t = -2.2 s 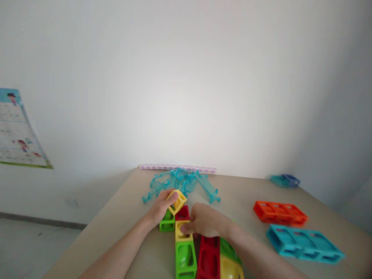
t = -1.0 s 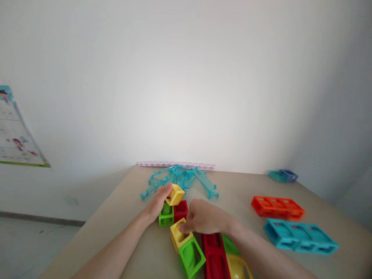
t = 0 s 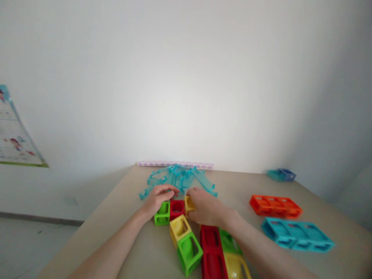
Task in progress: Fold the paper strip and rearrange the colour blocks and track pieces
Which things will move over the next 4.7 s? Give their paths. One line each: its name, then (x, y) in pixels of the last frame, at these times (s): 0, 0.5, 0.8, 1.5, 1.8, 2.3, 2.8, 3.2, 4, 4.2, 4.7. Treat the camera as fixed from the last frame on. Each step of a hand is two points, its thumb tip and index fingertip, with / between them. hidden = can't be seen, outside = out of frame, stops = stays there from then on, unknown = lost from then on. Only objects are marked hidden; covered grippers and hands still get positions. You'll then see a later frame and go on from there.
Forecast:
yellow cube block: (189, 204) (191, 207) (193, 209) (190, 214) (190, 214) (186, 215) (177, 207) (180, 211) (186, 220) (187, 220) (188, 222)
green cube block: (162, 214) (165, 214) (164, 214) (163, 229) (155, 239) stops
red cube block: (177, 208) (178, 210) (179, 208) (180, 218) (177, 223) (171, 226) stops
red cube block: (214, 264) (214, 264) (214, 264) (214, 264) (214, 264) (214, 264) (214, 264) (214, 264) (222, 272) (222, 271) (231, 269)
green cube block: hidden hidden hidden (225, 224) (225, 224) (220, 220) (222, 217) stops
yellow cube block: (237, 267) (237, 267) (237, 267) (237, 267) (237, 267) (240, 274) (239, 271) (239, 270) (234, 269) (233, 269) (228, 267)
left hand: (176, 192)/(179, 193) (177, 188)/(174, 202) (177, 190)/(176, 201) (178, 211)/(185, 203) (179, 216)/(187, 204) (182, 210)/(186, 203) (176, 200)/(180, 200) (181, 201)/(184, 200) (187, 220)/(195, 208) stops
right hand: (192, 212)/(189, 203) (187, 218)/(174, 206) (198, 214)/(181, 198) (221, 230)/(215, 218) (217, 229)/(207, 211) (214, 213)/(218, 220) (216, 209)/(225, 219) (217, 209)/(225, 219) outside/(209, 272) outside (210, 248)/(216, 250)

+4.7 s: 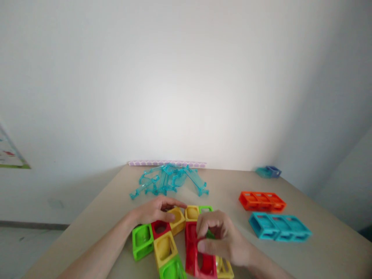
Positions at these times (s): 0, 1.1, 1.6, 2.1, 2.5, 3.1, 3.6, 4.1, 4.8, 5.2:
red cube block: (205, 262) (177, 206) (175, 207) (170, 203) (168, 197) (164, 186) (160, 191) (154, 188) (158, 192) (153, 187)
red cube block: (191, 235) (194, 236) (197, 224) (179, 190) (179, 192) (177, 194) (175, 191) (168, 181) (172, 187) (168, 181)
left hand: (177, 219)/(187, 207) (172, 206)/(179, 197) (172, 206)/(180, 198) (172, 204)/(177, 197) (168, 190)/(177, 193) (166, 193)/(168, 180) (170, 196)/(168, 179) (162, 183)/(168, 181) (167, 188)/(168, 183) (159, 182)/(165, 184)
right hand: (197, 244)/(203, 246) (193, 241)/(195, 243) (203, 207)/(201, 217) (192, 182)/(188, 187) (193, 186)/(188, 187) (188, 185)/(183, 184) (186, 187)/(185, 186) (163, 231)/(163, 219) (168, 223)/(168, 215) (172, 220)/(168, 220)

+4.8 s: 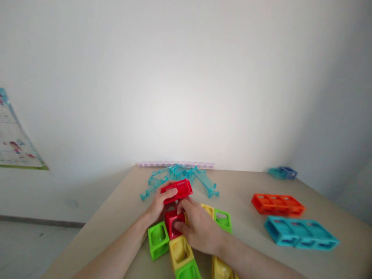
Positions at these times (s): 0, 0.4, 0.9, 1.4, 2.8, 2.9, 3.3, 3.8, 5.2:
red cube block: (174, 224) (175, 226) (170, 229) (178, 221) (195, 191) (196, 189) (199, 190) (197, 192) (196, 197)
red cube block: (169, 194) (165, 189) (169, 194) (153, 187) (164, 189) (165, 190) (168, 189) (165, 190) (164, 192)
red cube block: (184, 189) (179, 183) (185, 191) (160, 178) (180, 189) (181, 190) (183, 190) (181, 191) (180, 193)
left hand: (177, 190)/(179, 185) (170, 183)/(176, 186) (175, 191)/(179, 194) (151, 181)/(161, 187) (176, 198)/(173, 180) (178, 201)/(175, 181) (178, 198)/(173, 169) (174, 193)/(173, 182) (174, 195)/(171, 187)
right hand: (180, 225)/(180, 217) (184, 222)/(180, 223) (181, 225)/(177, 224) (186, 217)/(185, 223) unknown

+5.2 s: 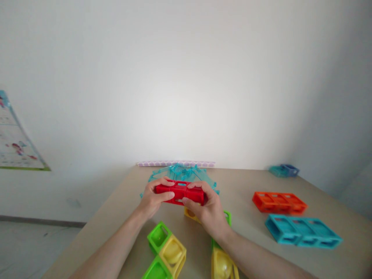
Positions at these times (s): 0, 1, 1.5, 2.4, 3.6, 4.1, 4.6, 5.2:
red cube block: (196, 195) outside outside outside outside outside outside outside
red cube block: (163, 191) (301, 272) (300, 257) (300, 257) (304, 261) (306, 265) (292, 256) (272, 240)
red cube block: (180, 192) outside (331, 277) (331, 277) outside outside outside (299, 267)
row of light blue cube blocks: (303, 232) (303, 232) (294, 234) (293, 227) (293, 226) (294, 226) (298, 225) (290, 221)
left hand: (174, 194)/(171, 186) (161, 182)/(168, 176) (159, 182)/(166, 177) (160, 183)/(168, 178) (160, 187)/(167, 180) (160, 188)/(167, 180) (160, 189)/(167, 181) (161, 191)/(168, 182)
right hand: (185, 198)/(189, 188) outside/(320, 256) (277, 217)/(270, 200) (281, 215)/(278, 206) (298, 245)/(278, 210) (306, 261)/(281, 210) (283, 247)/(284, 211) (266, 229)/(282, 203)

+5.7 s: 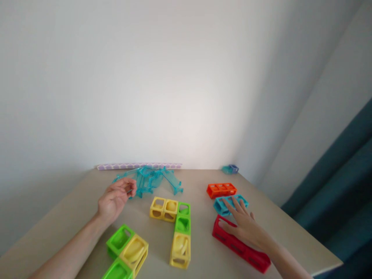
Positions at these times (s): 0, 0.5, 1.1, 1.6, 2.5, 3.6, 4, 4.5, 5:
yellow cube block: (158, 207) (158, 207) (158, 207) (158, 207) (158, 207) (158, 207) (158, 207) (158, 207) (150, 212)
yellow cube block: (135, 252) (135, 252) (135, 252) (135, 252) (135, 252) (135, 252) (135, 252) (153, 232) (160, 223)
green cube block: (119, 270) (119, 270) (119, 270) (119, 270) (119, 270) (119, 270) (118, 268) (146, 255) (155, 245)
green cube block: (120, 241) (120, 241) (120, 241) (120, 241) (120, 241) (120, 241) (118, 242) (135, 235) (144, 227)
red cube block: (259, 260) hidden hidden hidden hidden (259, 221) stops
red cube block: (221, 229) (225, 231) (236, 239) (236, 230) (236, 226) stops
red cube block: (238, 245) (238, 246) hidden hidden hidden (248, 224) stops
green cube block: (184, 209) (184, 209) (184, 209) (184, 209) (184, 209) hidden hidden (182, 215) (176, 215)
left hand: (126, 192)/(134, 184) (126, 193)/(133, 184) (125, 191)/(133, 183) (122, 189)/(129, 182) (122, 188)/(129, 182) (142, 217)/(145, 217) (136, 244)/(144, 232) (152, 223)/(148, 211) (157, 208)/(159, 205)
right hand: (219, 221)/(223, 200) (229, 224)/(230, 207) (239, 222)/(234, 203) (236, 217)/(229, 200) (235, 215)/(228, 199) (165, 214)/(164, 200) (171, 199)/(167, 203) (173, 195)/(170, 204) (169, 197)/(163, 202)

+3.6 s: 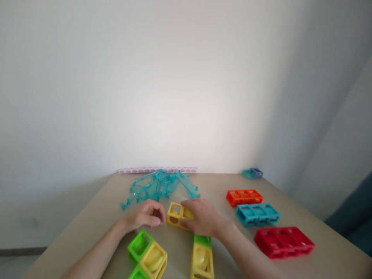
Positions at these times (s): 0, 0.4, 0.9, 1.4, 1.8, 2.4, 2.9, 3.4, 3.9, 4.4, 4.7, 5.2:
yellow cube block: (175, 214) (175, 214) (175, 214) (168, 218) (167, 218) (169, 215) (168, 208) (168, 208) (164, 205) (162, 207) (164, 207) (159, 207)
yellow cube block: (154, 260) (155, 261) (173, 242) (180, 234) stops
green cube block: (139, 274) (140, 276) (167, 267) (177, 260) stops
green cube block: (141, 246) (139, 248) (155, 243) (164, 237) stops
yellow cube block: (187, 217) (187, 217) (189, 220) (182, 220) (182, 219) (182, 218) (182, 210) (183, 211) (184, 209) (182, 202) (184, 196) (179, 201)
green cube block: hidden hidden (201, 223) (194, 223) (194, 222) (196, 217) (197, 209) (197, 216) (198, 220) (197, 206) (198, 203) (193, 205)
left hand: (161, 223)/(163, 223) (156, 251)/(163, 239) (170, 230)/(166, 217) (175, 214)/(177, 211) (170, 213)/(174, 216) (170, 209)/(177, 207) (170, 211)/(172, 201) (173, 211)/(172, 203) (166, 195)/(172, 194) (166, 197)/(173, 200) (165, 194)/(172, 207) (161, 193)/(173, 197)
right hand: (183, 221)/(181, 206) (189, 206)/(185, 210) (190, 201)/(188, 211) (186, 204)/(181, 208) (184, 212)/(181, 215) (186, 211)/(183, 209) (185, 212)/(186, 200) (186, 205)/(186, 199) (189, 202)/(186, 200) (187, 210)/(190, 194) (187, 207)/(192, 192) (186, 209)/(180, 197)

